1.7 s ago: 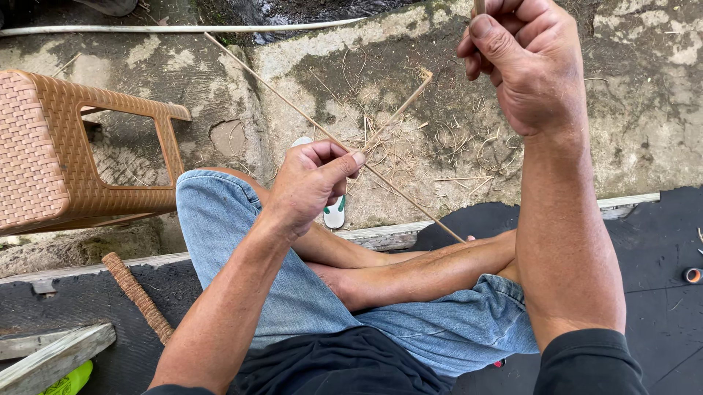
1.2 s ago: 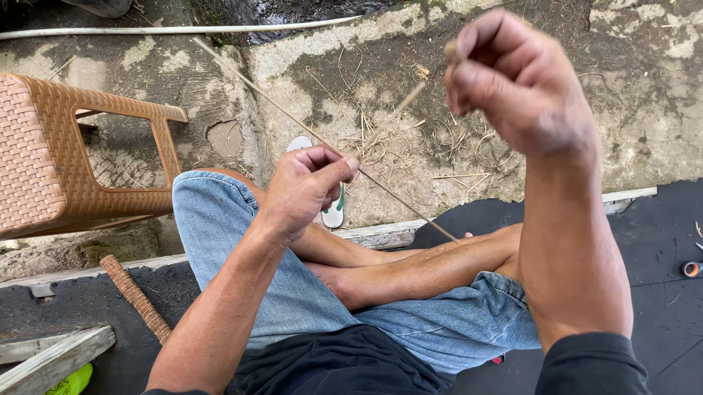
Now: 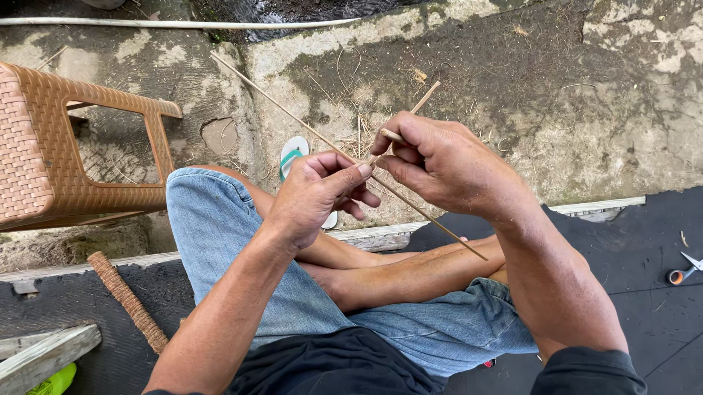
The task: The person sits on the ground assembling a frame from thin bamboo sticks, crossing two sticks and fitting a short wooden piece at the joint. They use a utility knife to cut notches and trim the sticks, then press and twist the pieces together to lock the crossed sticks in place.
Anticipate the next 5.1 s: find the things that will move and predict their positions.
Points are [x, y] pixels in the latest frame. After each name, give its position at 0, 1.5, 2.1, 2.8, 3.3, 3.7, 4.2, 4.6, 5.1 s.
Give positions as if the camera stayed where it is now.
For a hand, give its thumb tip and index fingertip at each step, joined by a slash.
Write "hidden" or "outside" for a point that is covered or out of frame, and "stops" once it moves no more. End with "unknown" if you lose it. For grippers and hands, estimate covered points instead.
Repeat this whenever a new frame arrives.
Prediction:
crossed thin bamboo sticks: [366, 170] [362, 181] [372, 208] [373, 202] [298, 122] [299, 112] [304, 130] [324, 147] [354, 214]
short wooden piece: [391, 135] [423, 116] [431, 128] [417, 112] [382, 150] [354, 180] [350, 181] [338, 209] [390, 152]
left hand: [364, 167]/[366, 176] [361, 181]/[358, 189] [372, 209]/[363, 218] [367, 200]/[368, 208] [291, 121]/[299, 125] [296, 109]/[294, 122] [302, 127]/[299, 137] [326, 144]/[322, 156] [354, 214]/[352, 220]
right hand: [381, 166]/[381, 145] [402, 139]/[407, 124] [407, 159]/[408, 144] [382, 145]/[390, 137] [351, 148]/[356, 157] [333, 173]/[335, 164] [348, 177]/[346, 162] [346, 206]/[341, 193] [378, 168]/[374, 162]

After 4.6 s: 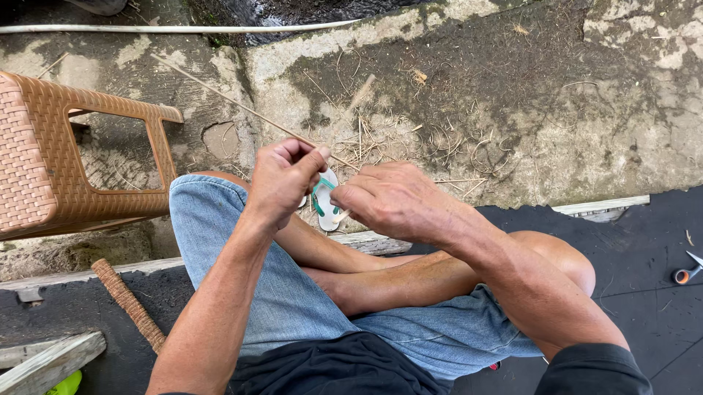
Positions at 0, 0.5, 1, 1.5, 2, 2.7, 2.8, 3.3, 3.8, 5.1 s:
crossed thin bamboo sticks: [325, 153] [356, 220] [320, 155] [307, 134] [308, 138] [309, 138] [316, 142] [330, 160] [325, 165] [333, 174]
short wooden piece: [341, 215] [391, 157] [384, 142] [371, 169] [395, 160] [333, 228] [327, 231] [384, 207] [364, 183] [379, 176]
left hand: [327, 149]/[324, 162] [356, 219]/[355, 225] [316, 153]/[314, 165] [298, 132]/[306, 136] [297, 135]/[310, 141] [299, 133]/[310, 141] [309, 139]/[318, 152] [329, 160]/[335, 172] [323, 169]/[330, 168] [329, 188]/[336, 177]
right hand: [348, 212]/[343, 199] [380, 174]/[376, 167] [356, 153]/[356, 154] [354, 169]/[348, 168] [368, 155]/[371, 154] [326, 221]/[319, 208] [329, 223]/[321, 209] [350, 179]/[375, 196] [339, 182]/[337, 166] [344, 181]/[344, 176]

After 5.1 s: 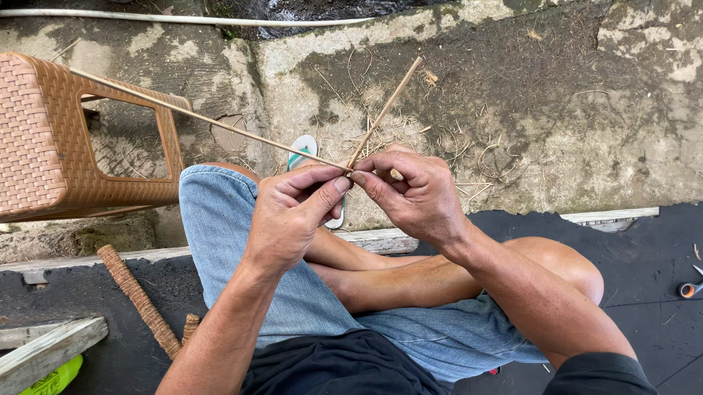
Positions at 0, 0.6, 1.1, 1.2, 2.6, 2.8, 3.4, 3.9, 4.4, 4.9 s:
crossed thin bamboo sticks: [348, 170] [348, 171] [337, 164] [335, 163] [337, 158] [339, 158] [335, 162] [336, 163] [353, 174] [373, 201]
short wooden piece: [395, 174] [396, 169] [386, 187] [379, 203] [371, 246] [374, 246] [364, 254] [354, 267] [410, 224] [453, 194]
left hand: [344, 184]/[351, 174] [345, 178]/[350, 174] [335, 166]/[341, 169] [333, 164]/[339, 167] [335, 158]/[334, 158] [336, 159]/[335, 159] [333, 162]/[332, 161] [334, 165]/[331, 164] [351, 178]/[348, 178] [370, 203]/[370, 203]
right hand: [359, 178]/[359, 172] [360, 180]/[360, 173] [350, 192]/[357, 182] [347, 201]/[357, 192] [349, 226]/[383, 230] [351, 225]/[381, 230] [342, 232]/[376, 238] [336, 245]/[373, 249] [378, 208]/[408, 220] [408, 190]/[450, 194]

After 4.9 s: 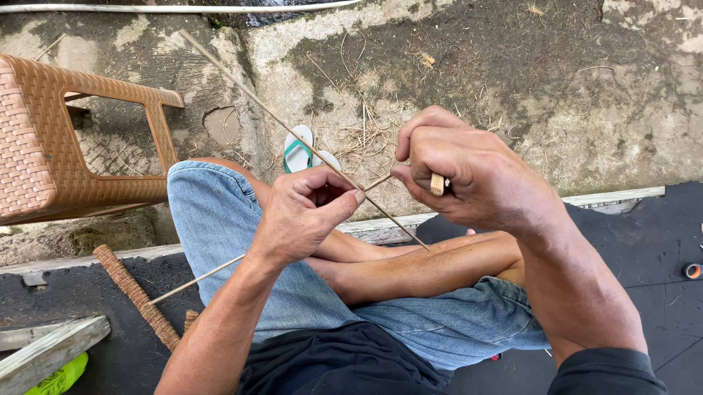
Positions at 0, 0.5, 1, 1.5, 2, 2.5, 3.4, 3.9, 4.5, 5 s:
crossed thin bamboo sticks: [361, 193] [373, 231] [348, 203] [289, 138] [365, 160] [386, 201] [376, 147] [353, 141] [372, 196] [385, 206]
short wooden piece: [438, 184] [437, 150] [393, 171] [357, 188] [395, 211] [442, 239] [438, 233] [437, 231] [463, 256] [441, 237]
left hand: [358, 196]/[358, 195] [366, 235]/[366, 233] [341, 208]/[338, 198] [287, 139]/[283, 141] [359, 164]/[352, 167] [386, 207]/[377, 203] [373, 150]/[377, 138] [349, 142]/[347, 139] [365, 197]/[372, 191] [374, 210]/[385, 203]
right hand: [392, 182]/[435, 185] [399, 185]/[452, 161] [362, 173]/[409, 167] [333, 196]/[366, 196] [391, 211]/[392, 202] [448, 244]/[466, 236] [431, 169]/[452, 192] [399, 222]/[432, 237] [412, 224]/[436, 243] [397, 227]/[394, 229]

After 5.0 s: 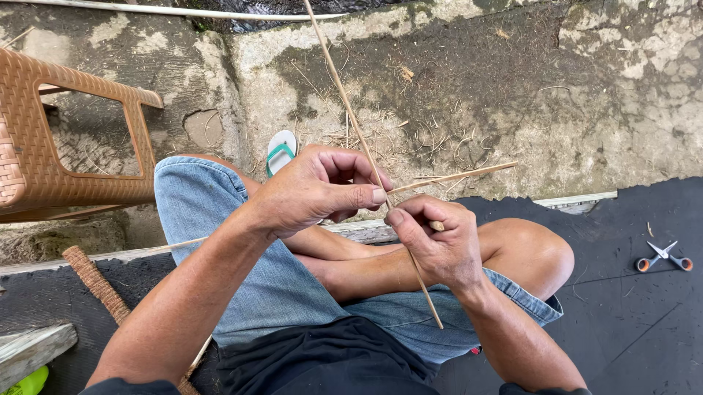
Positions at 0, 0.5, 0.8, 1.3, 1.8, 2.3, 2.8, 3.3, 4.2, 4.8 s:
crossed thin bamboo sticks: [386, 194] [387, 189] [388, 188] [384, 198] [386, 213] [368, 181] [371, 154] [364, 137] [363, 147] [377, 155]
short wooden piece: [436, 225] [434, 219] [432, 218] [436, 214] [434, 217] [436, 245] [381, 273] [375, 238] [438, 191] [482, 158]
left hand: [378, 195]/[387, 190] [379, 197]/[391, 184] [383, 194]/[391, 186] [380, 204]/[385, 200] [379, 218]/[387, 212] [369, 184]/[367, 183] [368, 158]/[366, 154] [357, 144]/[353, 151] [369, 155]/[369, 149] [376, 158]/[370, 150]
right hand: [395, 216]/[392, 219] [398, 209]/[393, 216] [399, 206]/[393, 216] [396, 207]/[390, 200] [395, 214]/[391, 215] [399, 217]/[401, 215] [351, 262]/[389, 250] [354, 230]/[390, 231] [393, 114]/[407, 122] [431, 167]/[460, 171]

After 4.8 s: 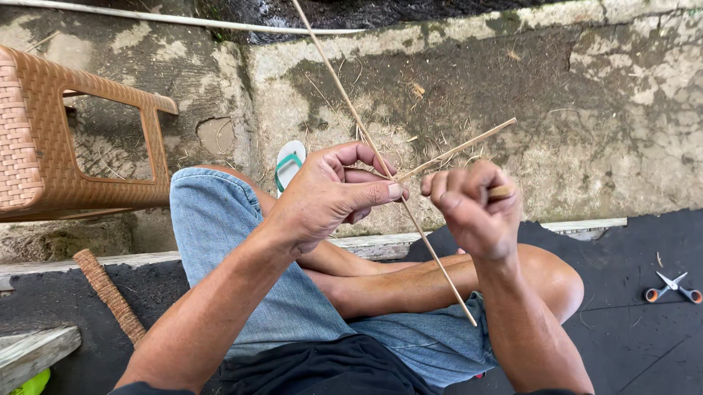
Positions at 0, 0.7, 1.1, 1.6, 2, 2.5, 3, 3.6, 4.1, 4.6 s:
crossed thin bamboo sticks: [394, 182] [411, 195] [408, 206] [407, 208] [406, 208] [405, 206] [402, 203] [400, 201] [391, 189] [386, 186]
short wooden piece: [500, 192] [470, 221] [463, 226] [456, 231] [452, 232] [452, 232] [453, 228] [451, 226] [435, 201] [428, 196]
left hand: [394, 186]/[388, 177] [411, 201]/[409, 191] [402, 213]/[406, 205] [400, 212]/[405, 208] [400, 210]/[406, 205] [396, 203]/[404, 201] [393, 199]/[403, 197] [393, 196]/[403, 191] [388, 179]/[391, 191] [380, 180]/[387, 182]
right hand: [448, 197]/[477, 202] [418, 218]/[428, 219] [418, 227]/[423, 223] [416, 229]/[419, 225] [416, 230]/[419, 226] [417, 228]/[419, 221] [413, 220]/[421, 221] [413, 222]/[421, 221] [402, 207]/[404, 213] [396, 202]/[399, 211]

